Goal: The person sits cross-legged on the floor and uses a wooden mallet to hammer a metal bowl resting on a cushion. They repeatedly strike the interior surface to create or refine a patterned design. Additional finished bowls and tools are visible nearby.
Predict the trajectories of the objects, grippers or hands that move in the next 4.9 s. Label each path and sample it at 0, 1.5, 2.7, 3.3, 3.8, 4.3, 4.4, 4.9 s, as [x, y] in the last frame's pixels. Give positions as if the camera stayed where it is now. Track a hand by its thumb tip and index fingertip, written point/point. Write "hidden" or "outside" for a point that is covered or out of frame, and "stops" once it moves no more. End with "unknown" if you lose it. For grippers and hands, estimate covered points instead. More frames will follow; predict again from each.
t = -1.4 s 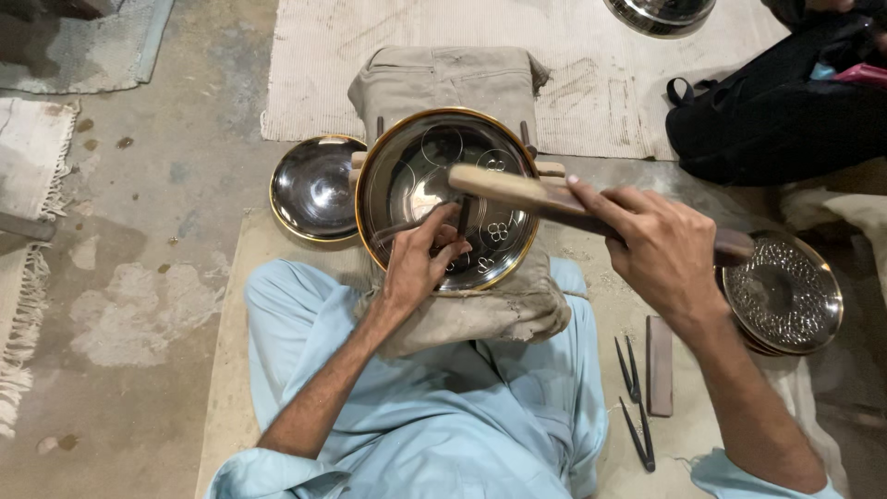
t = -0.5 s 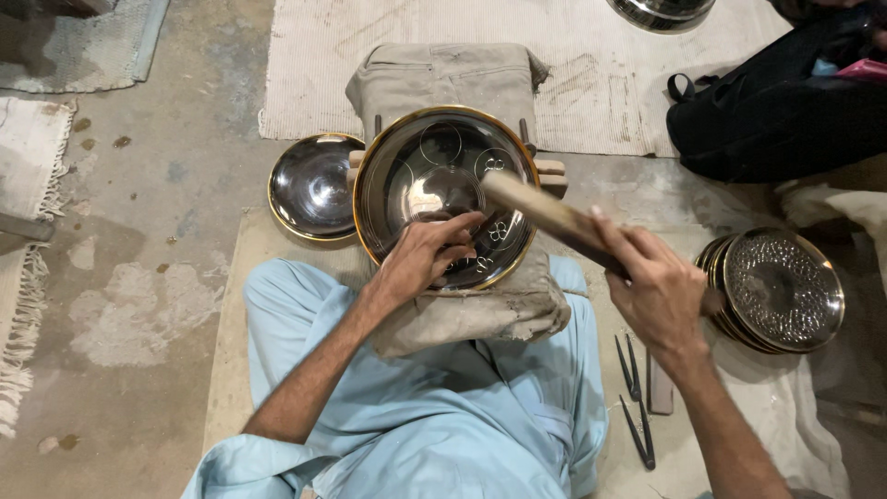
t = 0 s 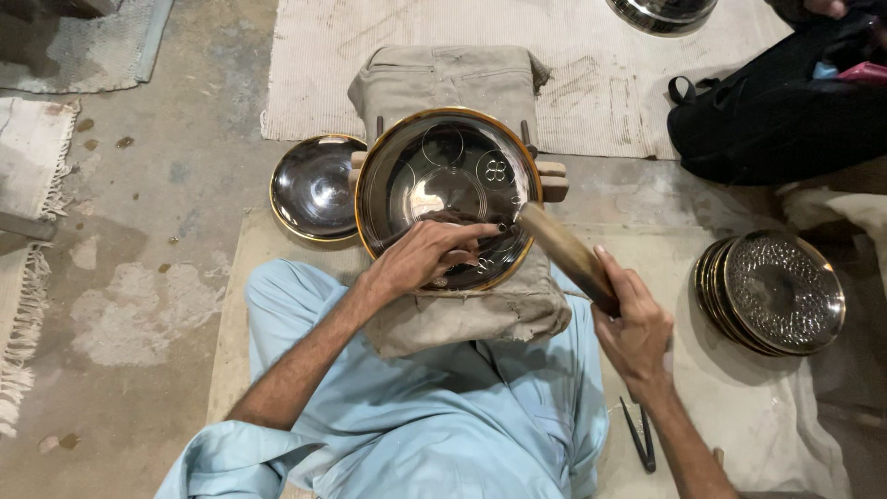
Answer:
wooden mallet stick: [589, 277] [545, 213] [586, 252] [589, 278] [586, 288] [598, 235] [587, 236] [576, 237]
small dark metal punch: [491, 240] [416, 220] [476, 246] [480, 250] [480, 250] [467, 236] stops
left hand: [474, 262]/[496, 224] [426, 243]/[411, 198] [462, 269]/[479, 231] [456, 271]/[483, 238] [464, 271]/[480, 235] [457, 264]/[465, 223] stops
right hand: [599, 299]/[606, 252] [528, 247]/[545, 208] [581, 284]/[596, 232] [583, 306]/[588, 254] [579, 308]/[580, 258] [589, 274]/[603, 218] [595, 270]/[599, 215] [593, 268]/[578, 215]

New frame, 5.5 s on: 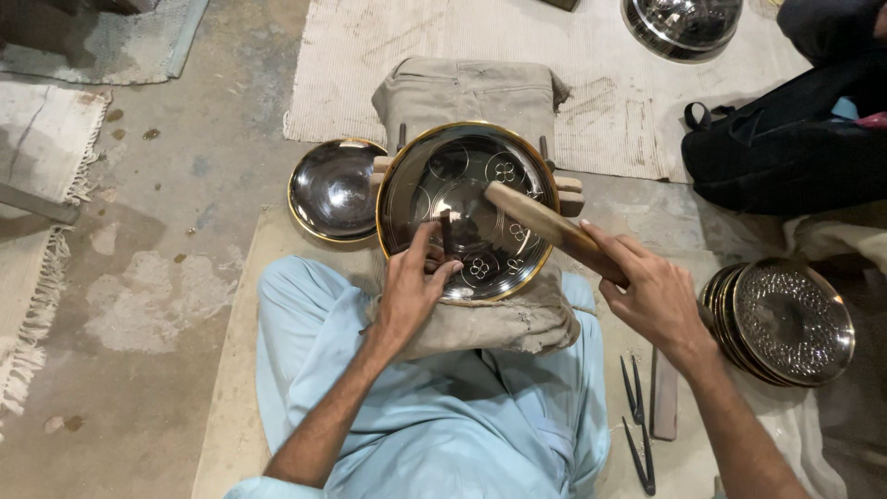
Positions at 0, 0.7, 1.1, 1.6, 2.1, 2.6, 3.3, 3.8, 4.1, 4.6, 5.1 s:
wooden mallet stick: [589, 249] [581, 201] [571, 192] [585, 210] [587, 223] [604, 251] [615, 283] [596, 273] [586, 241] [574, 210] [577, 217]
small dark metal punch: [446, 236] [447, 236] [450, 240] [451, 235] [457, 235] [471, 242] [487, 256] [446, 233] stops
left hand: [460, 264]/[444, 225] [464, 264]/[444, 225] [462, 266]/[447, 225] [461, 265]/[446, 224] [465, 266]/[455, 225] [470, 272]/[469, 227] [474, 280]/[492, 240] [452, 260]/[440, 213] [452, 261]/[434, 217] [453, 263]/[435, 217] [453, 262]/[441, 223]
right hand: [607, 284]/[586, 226] [592, 214]/[539, 183] [592, 223]/[559, 162] [594, 225]/[552, 191] [601, 241]/[563, 201] [614, 273]/[586, 223] [601, 309]/[611, 260] [609, 305]/[603, 251] [598, 264]/[571, 216] [585, 234]/[537, 192] [584, 235]/[544, 198]

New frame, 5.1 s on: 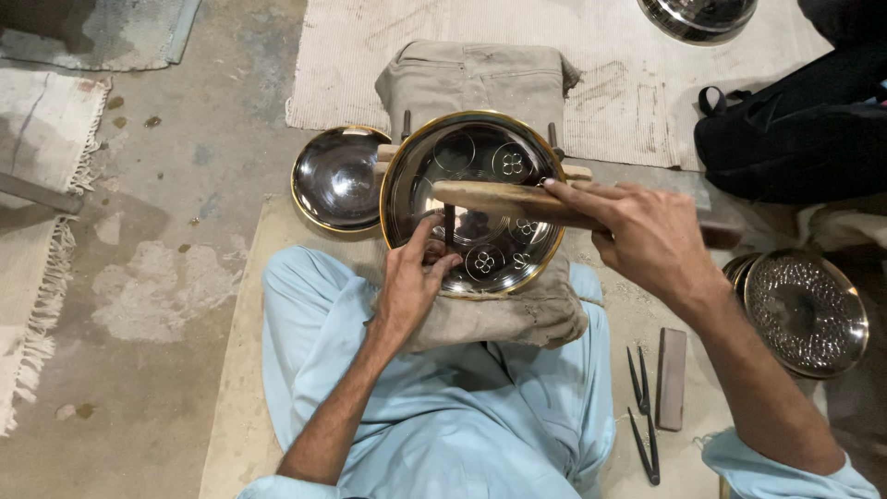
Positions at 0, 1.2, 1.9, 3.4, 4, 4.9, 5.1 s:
wooden mallet stick: [585, 211] [598, 253] [609, 304] [577, 184] [572, 197] [590, 275] [603, 277]
small dark metal punch: [449, 227] [477, 238] [499, 263] [450, 226] [443, 223] [495, 253] [496, 250]
left hand: [457, 257]/[444, 216] [471, 267]/[484, 228] [458, 275]/[502, 252] [452, 257]/[445, 214] [452, 255]/[440, 217] [474, 269]/[506, 236] [473, 269]/[502, 234]
right hand: [592, 229]/[550, 191] [606, 285]/[604, 228] [587, 325]/[613, 286] [584, 221]/[582, 156] [583, 237]/[543, 193] [612, 301]/[617, 263] [599, 304]/[604, 266]

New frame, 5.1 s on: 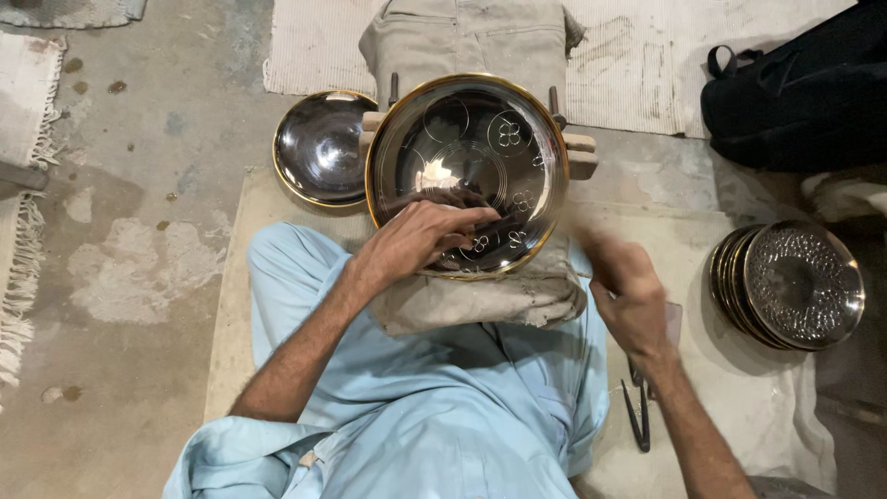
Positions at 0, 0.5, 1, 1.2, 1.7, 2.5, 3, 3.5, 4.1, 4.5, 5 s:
wooden mallet stick: [599, 252] [623, 199] [615, 172] [585, 172] [597, 199] [555, 143] [554, 154] [575, 172] [585, 179] [592, 218] [597, 233]
small dark metal punch: [489, 226] [479, 219] [461, 203] [453, 201] [443, 203] [438, 200] [442, 198] [453, 201] [465, 207] [472, 212] [467, 215]
left hand: [466, 247]/[495, 209] [464, 239]/[481, 194] [459, 232]/[464, 188] [456, 228]/[452, 183] [452, 229]/[439, 189] [455, 226]/[433, 185] [455, 227]/[436, 185] [454, 229]/[449, 186] [460, 234]/[465, 193] stops
right hand: [595, 280]/[600, 240] [612, 242]/[635, 191] [601, 222]/[623, 159] [605, 214]/[599, 152] [609, 216]/[567, 165] [580, 175]/[549, 103] [584, 183]/[553, 119] [599, 199]/[568, 145] [599, 222]/[598, 156] [609, 245]/[589, 191] [611, 263]/[590, 209]

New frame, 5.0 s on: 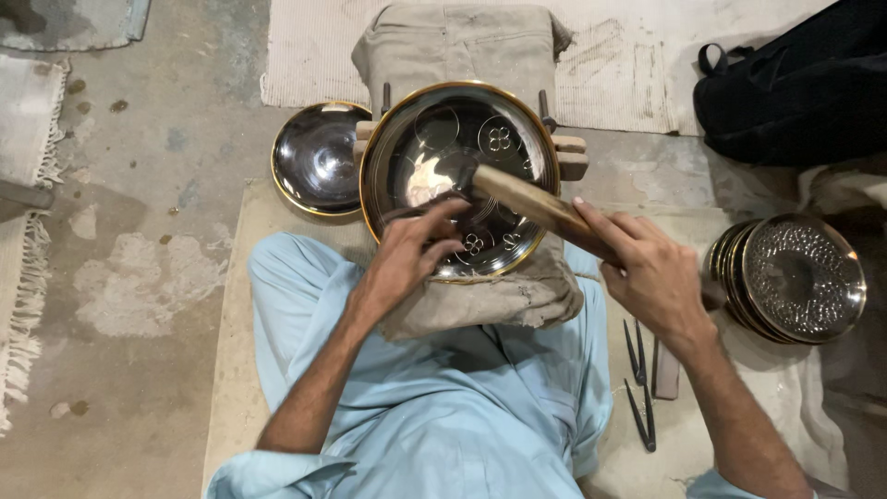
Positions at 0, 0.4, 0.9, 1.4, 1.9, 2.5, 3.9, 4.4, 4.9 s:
wooden mallet stick: [593, 236] [571, 204] [588, 128] [580, 185] [627, 182] [623, 208] [611, 179] [598, 184] [611, 199]
small dark metal punch: [464, 222] [399, 194] [414, 193] [373, 173] [440, 198] [496, 223] [470, 208] [454, 210] [466, 207]
left hand: [459, 245]/[466, 203] [415, 223]/[391, 180] [428, 225]/[407, 178] [400, 202]/[371, 162] [450, 231]/[430, 176] [483, 244]/[504, 202] [471, 235]/[466, 195] [468, 229]/[448, 190] [475, 229]/[463, 186]
right hand: [608, 264]/[585, 212] [545, 231]/[568, 201] [556, 169]/[580, 145] [553, 215]/[573, 190] [562, 220]/[587, 197] [597, 253]/[635, 203] [615, 217]/[620, 142] [608, 199]/[566, 151] [621, 215]/[573, 172]

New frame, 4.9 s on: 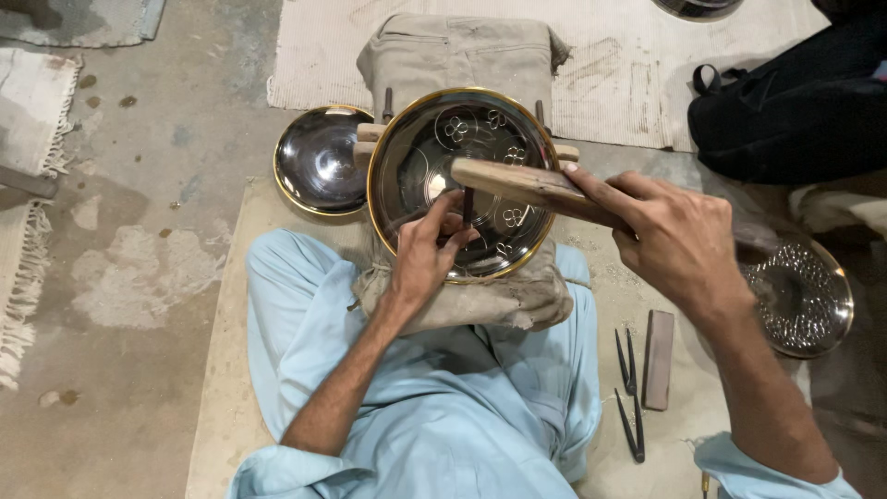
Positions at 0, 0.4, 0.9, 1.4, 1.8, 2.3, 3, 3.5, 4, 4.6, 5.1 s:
wooden mallet stick: [610, 205] [596, 232] [569, 191] [653, 209] [649, 199] [617, 266] [584, 264] [585, 242] [584, 226] [589, 192] [571, 173]
small dark metal punch: [467, 209] [488, 217] [434, 188] [467, 193] [501, 215] [512, 232] [512, 238] [497, 218] [489, 210] [464, 202] [450, 202]
left hand: [475, 232]/[465, 189] [477, 238]/[489, 198] [442, 204]/[427, 173] [468, 223]/[465, 172] [485, 236]/[507, 198] [487, 247]/[523, 221] [487, 247]/[524, 225] [483, 238]/[511, 205] [474, 234]/[490, 194] [465, 224]/[456, 186] [464, 224]/[449, 186]
right hand: [618, 221]/[573, 177] [609, 258]/[592, 204] [545, 220]/[561, 197] [580, 247]/[608, 227] [574, 270]/[588, 250] [582, 285]/[600, 284] [578, 290]/[592, 278] [587, 275]/[604, 258] [598, 256]/[610, 230] [609, 217]/[572, 162] [584, 192]/[542, 137]

